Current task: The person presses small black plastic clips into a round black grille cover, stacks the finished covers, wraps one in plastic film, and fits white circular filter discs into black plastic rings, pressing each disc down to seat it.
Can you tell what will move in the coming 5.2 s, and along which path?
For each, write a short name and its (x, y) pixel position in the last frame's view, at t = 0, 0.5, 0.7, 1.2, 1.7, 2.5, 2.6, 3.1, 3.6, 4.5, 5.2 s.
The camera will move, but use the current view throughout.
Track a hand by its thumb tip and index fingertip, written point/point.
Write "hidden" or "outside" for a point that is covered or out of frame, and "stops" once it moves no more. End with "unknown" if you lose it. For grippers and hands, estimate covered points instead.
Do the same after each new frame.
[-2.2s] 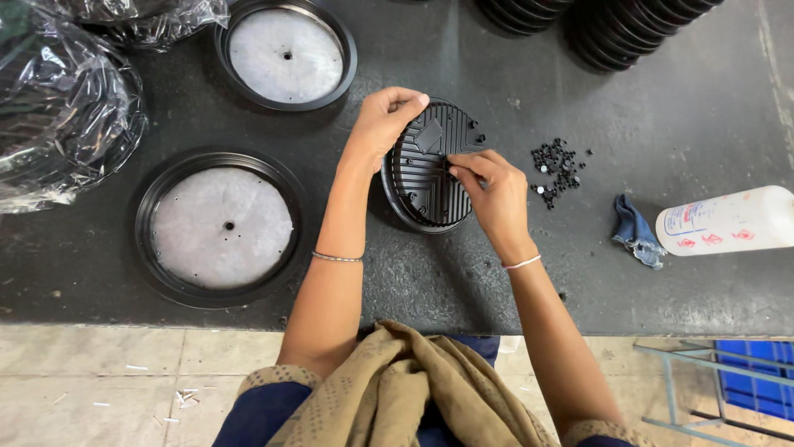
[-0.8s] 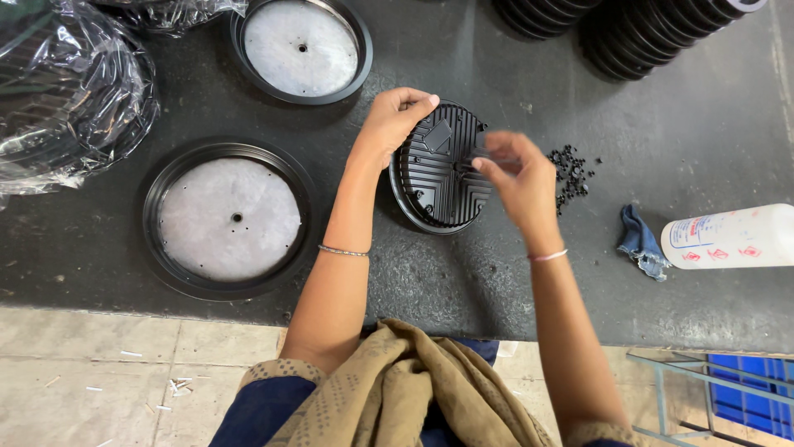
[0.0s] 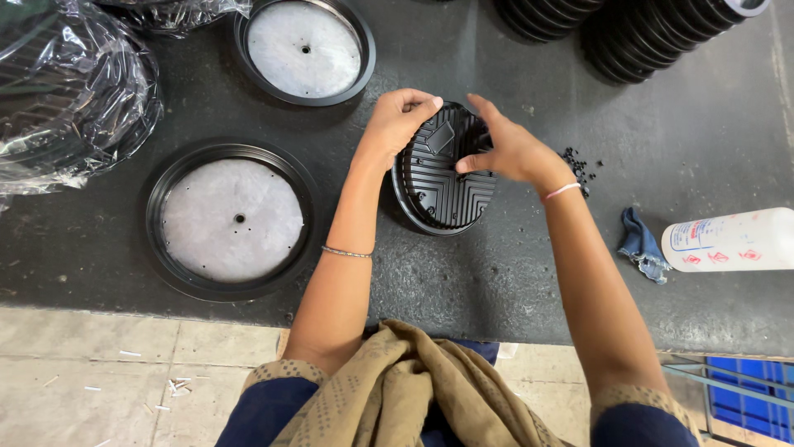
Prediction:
round black grille cover with white disc: (443, 169) (442, 169) (440, 169) (445, 162) (471, 125) (446, 117) (446, 115) (444, 108) (431, 81) outside outside
round black grille cover with white disc: (305, 48) (305, 48) (305, 48) (305, 48) (305, 48) (305, 48) (305, 48) (305, 48) (305, 48) (305, 48) (304, 68)
left hand: (438, 101)/(437, 104) (436, 101)/(437, 105) (439, 101)/(438, 104) (434, 93)/(442, 93) (396, 53)/(438, 57) (377, 62)/(409, 73) (376, 62)/(406, 70) (378, 65)/(404, 68) (352, 61)/(386, 61) (386, 67)/(421, 63) (450, 118)/(454, 115)
right hand: (459, 174)/(472, 96) (457, 171)/(468, 98) (458, 172)/(464, 96) (491, 132)/(504, 104) (494, 192)/(494, 178) (504, 180)/(509, 166) (500, 183)/(497, 171) (480, 189)/(488, 165) (482, 151)/(459, 126) outside (325, 129)/(330, 117)

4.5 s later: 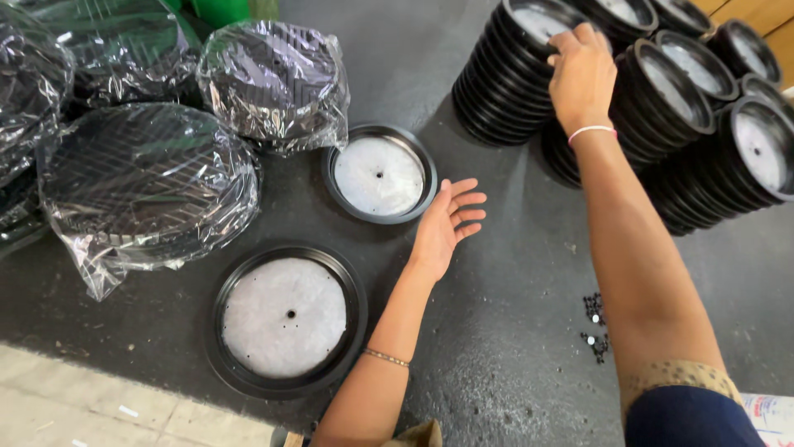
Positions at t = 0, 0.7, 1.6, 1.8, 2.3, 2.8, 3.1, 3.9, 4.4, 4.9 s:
round black grille cover with white disc: (543, 22) (572, 60) hidden hidden hidden hidden hidden hidden hidden hidden
round black grille cover with white disc: (378, 174) (378, 180) (506, 266) (497, 264) (505, 292) (515, 310) (522, 316) (501, 309) stops
left hand: (444, 184)/(475, 185) (494, 234)/(498, 230) (462, 208)/(477, 209) (459, 212)/(472, 199) (459, 231)/(486, 211) (471, 229)/(499, 210) (458, 211)/(500, 224) (465, 251)/(468, 252) (469, 253)/(472, 252) (471, 254)/(474, 254)
right hand: (559, 59)/(555, 49) (378, 225)/(385, 216) (480, 331)/(486, 305) (489, 346)/(528, 319) (503, 363)/(500, 340) (507, 359)/(499, 349) (531, 367)/(536, 357) (579, 353)/(582, 343) (594, 345)/(597, 338) (573, 349)/(579, 341)

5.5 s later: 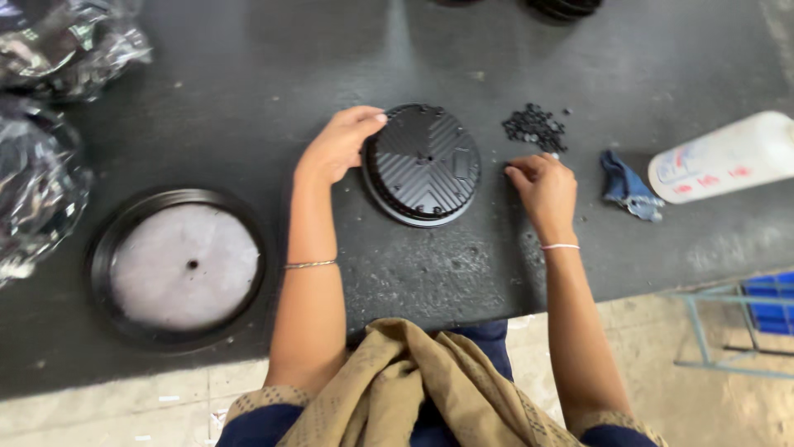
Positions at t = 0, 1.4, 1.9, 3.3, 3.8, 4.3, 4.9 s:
round black grille cover with white disc: (423, 164) (431, 162) (432, 161) (423, 133) outside outside hidden
small black plastic clip: (507, 165) (437, 155) hidden hidden hidden hidden hidden
left hand: (381, 118)/(385, 118) (394, 114)/(402, 117) (393, 112)/(401, 117) (370, 88)/(384, 74) (340, 55)/(355, 45) (363, 61)/(380, 59) (372, 66)/(388, 47)
right hand: (510, 167)/(516, 161) (444, 161)/(445, 148) (453, 149)/(463, 76) (492, 130)/(475, 123) outside outside (254, 135)/(240, 107)

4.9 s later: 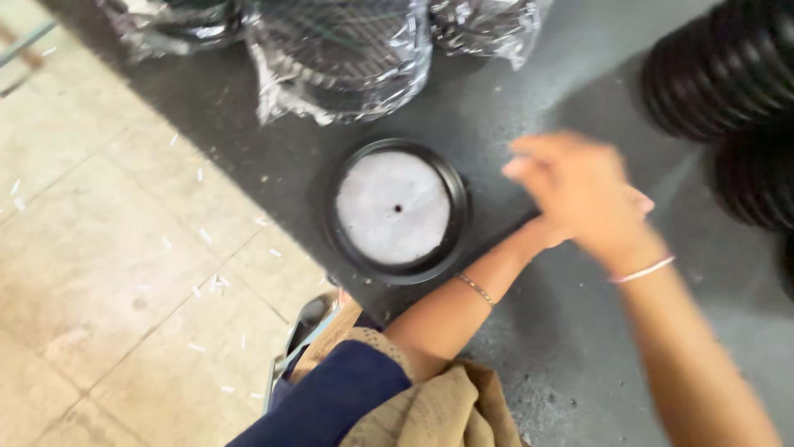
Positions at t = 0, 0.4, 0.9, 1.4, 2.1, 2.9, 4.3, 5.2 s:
round black grille cover with white disc: (397, 209) (399, 205) (641, 270) (600, 259) (601, 258) (602, 258) (624, 262) (559, 257)
left hand: (629, 202)/(650, 198) (657, 209)/(658, 206) (599, 132)/(638, 177) (588, 154)/(612, 192) (573, 143)/(599, 177) (574, 141)/(610, 183) (565, 126)/(617, 160) (562, 198)/(560, 196)
right hand: (517, 175)/(527, 149) (462, 187)/(475, 178) (699, 306)/(706, 306) (654, 309)/(635, 292) (638, 308)/(637, 286) (644, 307)/(639, 288) (632, 316)/(662, 295) (683, 346)/(684, 344)

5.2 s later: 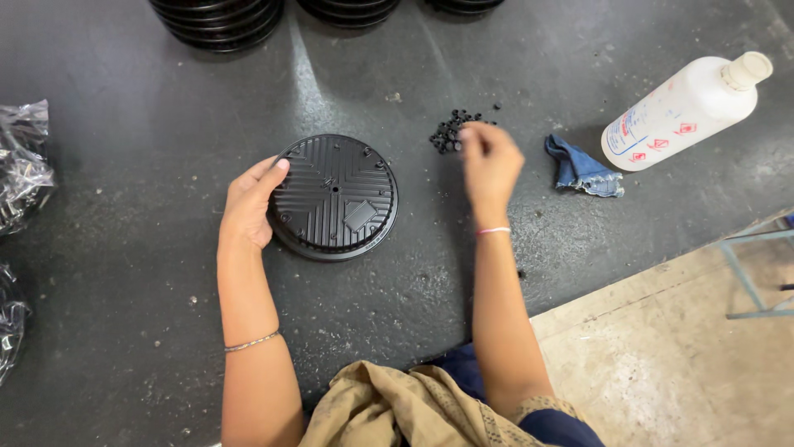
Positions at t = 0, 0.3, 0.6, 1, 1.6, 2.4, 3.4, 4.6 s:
round black grille cover with white disc: (333, 196) (339, 192) (345, 192) (360, 185) (367, 183) (369, 182) (367, 180) (361, 171)
small black plastic clip: (496, 107) (496, 107) (502, 106) (476, 93) (319, 192) (320, 190) hidden hidden
left hand: (284, 163)/(291, 158) (281, 152)/(296, 157) (285, 153)/(302, 157) (300, 145)/(319, 151) (313, 141)/(331, 146) (315, 140)/(332, 145) (314, 135)/(332, 141) (314, 146)/(320, 123)
right hand: (468, 131)/(470, 127) (515, 107)/(519, 98) (513, 105)/(518, 97) (493, 86)/(495, 79) (368, 179)/(363, 167) (368, 180)/(364, 167) (381, 166)/(356, 100) (402, 105)/(395, 112)

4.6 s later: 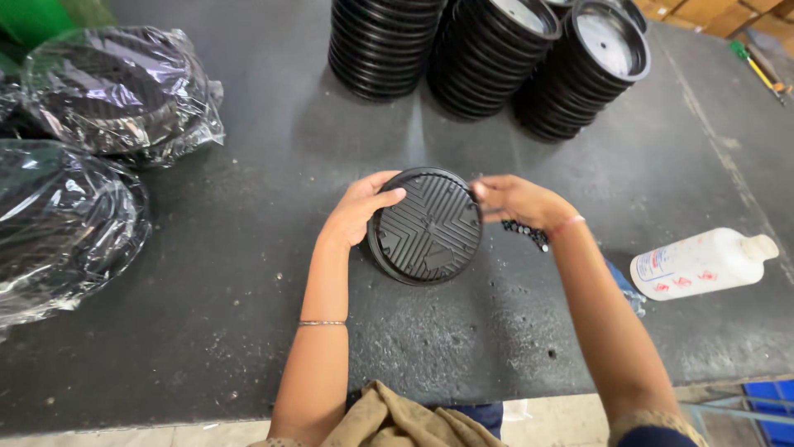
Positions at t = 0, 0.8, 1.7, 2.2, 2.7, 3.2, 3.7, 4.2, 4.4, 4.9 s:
round black grille cover with white disc: (426, 226) outside hidden hidden hidden hidden hidden hidden hidden hidden
black cover wrapped in plastic film: (118, 87) (118, 87) (118, 87) (118, 87) (110, 80) (163, 82) (390, 211) (417, 258) (425, 273) (443, 275)
left hand: (402, 194)/(409, 178) (343, 156)/(359, 145) (351, 149)/(365, 140) (211, 135)/(194, 150) (124, 100)/(137, 114) (184, 127)/(182, 144) (337, 262)/(321, 240) (391, 261)/(376, 210) (401, 243)/(401, 201) (433, 234)/(437, 202)
right hand: (478, 187)/(464, 190) outside (504, 81)/(500, 55) (449, 327)/(450, 284) (428, 320)/(435, 281) (427, 317)/(433, 283) (455, 203)/(441, 180) (439, 225)/(426, 188) (422, 243)/(424, 194) (442, 268)/(449, 245)

